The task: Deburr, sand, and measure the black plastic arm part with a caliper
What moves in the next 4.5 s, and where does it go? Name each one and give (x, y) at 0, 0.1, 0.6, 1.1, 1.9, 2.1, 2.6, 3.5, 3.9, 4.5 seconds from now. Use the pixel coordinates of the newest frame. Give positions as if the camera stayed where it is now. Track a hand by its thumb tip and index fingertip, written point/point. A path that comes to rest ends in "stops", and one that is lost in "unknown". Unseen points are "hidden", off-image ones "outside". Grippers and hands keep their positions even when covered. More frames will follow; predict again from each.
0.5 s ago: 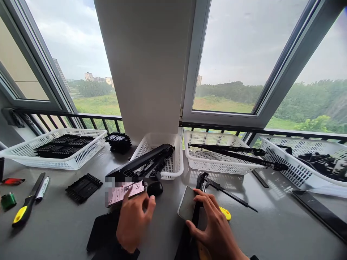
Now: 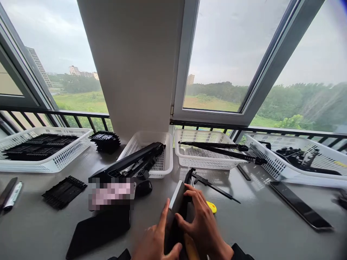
long black plastic arm part: (175, 227) (174, 229) (176, 230) (178, 226) (180, 222) (177, 227) (182, 223) (176, 208) (178, 211) (184, 229)
grey sanding block: (178, 198) (178, 197) (184, 195) (188, 190) (192, 185) (184, 193) (201, 180) (220, 176) (215, 177) (200, 187)
left hand: (174, 247)/(167, 203) (175, 246)/(170, 201) (173, 245)/(176, 205) (174, 248)/(177, 208) (173, 247)/(182, 210) (172, 246)/(182, 213) (171, 252)/(182, 215) (168, 226)/(174, 202) (168, 232)/(176, 203) outside/(181, 221)
right hand: (182, 212)/(183, 198) (182, 212)/(183, 196) (189, 208)/(187, 189) (188, 201)/(192, 186) (192, 196)/(196, 182) (187, 204)/(189, 188) (198, 188)/(205, 177) (236, 177)/(215, 173) (230, 181)/(213, 182) (197, 191)/(205, 187)

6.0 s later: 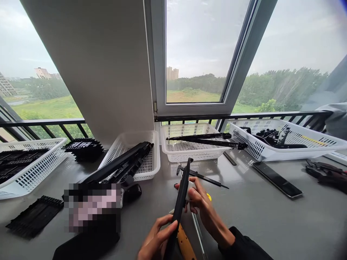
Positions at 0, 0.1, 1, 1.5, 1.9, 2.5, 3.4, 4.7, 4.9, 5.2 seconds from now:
long black plastic arm part: hidden hidden hidden (165, 235) (174, 222) (180, 202) (178, 206) (189, 212) stops
grey sanding block: (190, 191) (190, 192) (172, 201) (176, 199) (193, 184) (192, 189) (189, 194) (195, 190) (195, 191) (194, 194)
right hand: (189, 187)/(187, 186) (189, 189)/(187, 186) (171, 224)/(172, 201) (173, 213)/(179, 192) (191, 193)/(197, 179) (199, 186)/(189, 187) (191, 193)/(184, 193) (194, 190)/(194, 185) stops

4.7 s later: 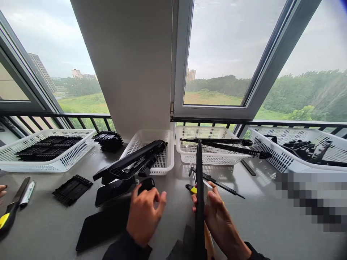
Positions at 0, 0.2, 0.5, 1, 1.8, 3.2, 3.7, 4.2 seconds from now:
long black plastic arm part: (200, 209) (199, 209) (199, 208) (198, 208) (199, 207) (186, 198) (186, 199) (184, 195)
grey sanding block: (207, 190) (207, 191) (206, 193) (206, 194) (207, 192) (191, 198) (194, 204) (176, 227)
left hand: (164, 191)/(160, 206) (153, 186)/(144, 199) (151, 187)/(144, 199) (141, 183)/(134, 195) (151, 187)/(145, 195) (190, 227)/(192, 199) (186, 227)/(187, 195) (178, 215)/(186, 200)
right hand: (207, 190)/(206, 185) (208, 190)/(205, 185) (209, 191)/(204, 185) (208, 191)/(202, 186) (211, 190)/(202, 184) (189, 219)/(194, 193) (192, 224)/(194, 184) (164, 249)/(177, 197)

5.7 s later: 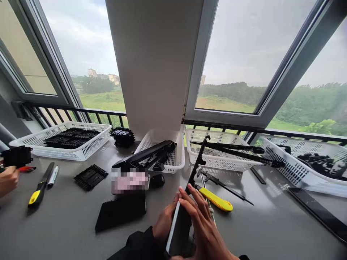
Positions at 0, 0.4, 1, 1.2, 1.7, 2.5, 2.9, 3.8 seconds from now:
long black plastic arm part: hidden (181, 188) (183, 191) (185, 190) (186, 197) (185, 193) (188, 199) (190, 203)
grey sanding block: (179, 230) (174, 226) (183, 196) (185, 196) (201, 190) (186, 199) (192, 193) (199, 187)
right hand: (170, 251)/(179, 200) (168, 248)/(171, 198) (170, 217)/(186, 178) (169, 220)/(185, 179) (202, 199)/(200, 173) (183, 212)/(183, 188) (190, 202)/(188, 180) (196, 200)/(200, 198)

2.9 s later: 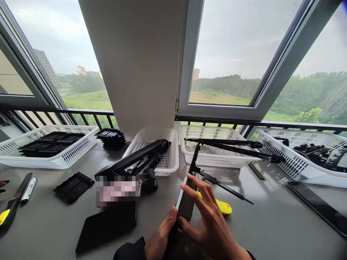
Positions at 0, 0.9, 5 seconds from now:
long black plastic arm part: (183, 206) (184, 211) (201, 213)
grey sanding block: (186, 200) (194, 193) (226, 178)
left hand: (174, 205)/(192, 218) (177, 207)/(196, 231) (199, 248)/(207, 228)
right hand: (184, 210)/(181, 186) (191, 207)/(195, 206) (232, 177)/(225, 181)

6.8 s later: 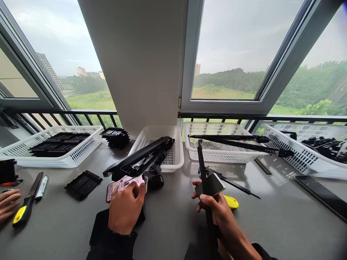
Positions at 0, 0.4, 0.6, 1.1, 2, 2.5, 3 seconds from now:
long black plastic arm part: (209, 211) (209, 211) (210, 209) (209, 207) (209, 207) (199, 209) (206, 204)
left hand: (145, 183)/(140, 199) (159, 189)/(153, 206) (151, 185)/(146, 201) (160, 190)/(155, 206) (196, 227)/(191, 207) (216, 253)/(195, 190) (218, 242)/(214, 195)
right hand: (200, 193)/(197, 182) (201, 192)/(198, 183) (201, 192)/(199, 181) (201, 192)/(201, 177) (201, 193)/(198, 183) (219, 200)/(200, 182) (220, 182)/(218, 169)

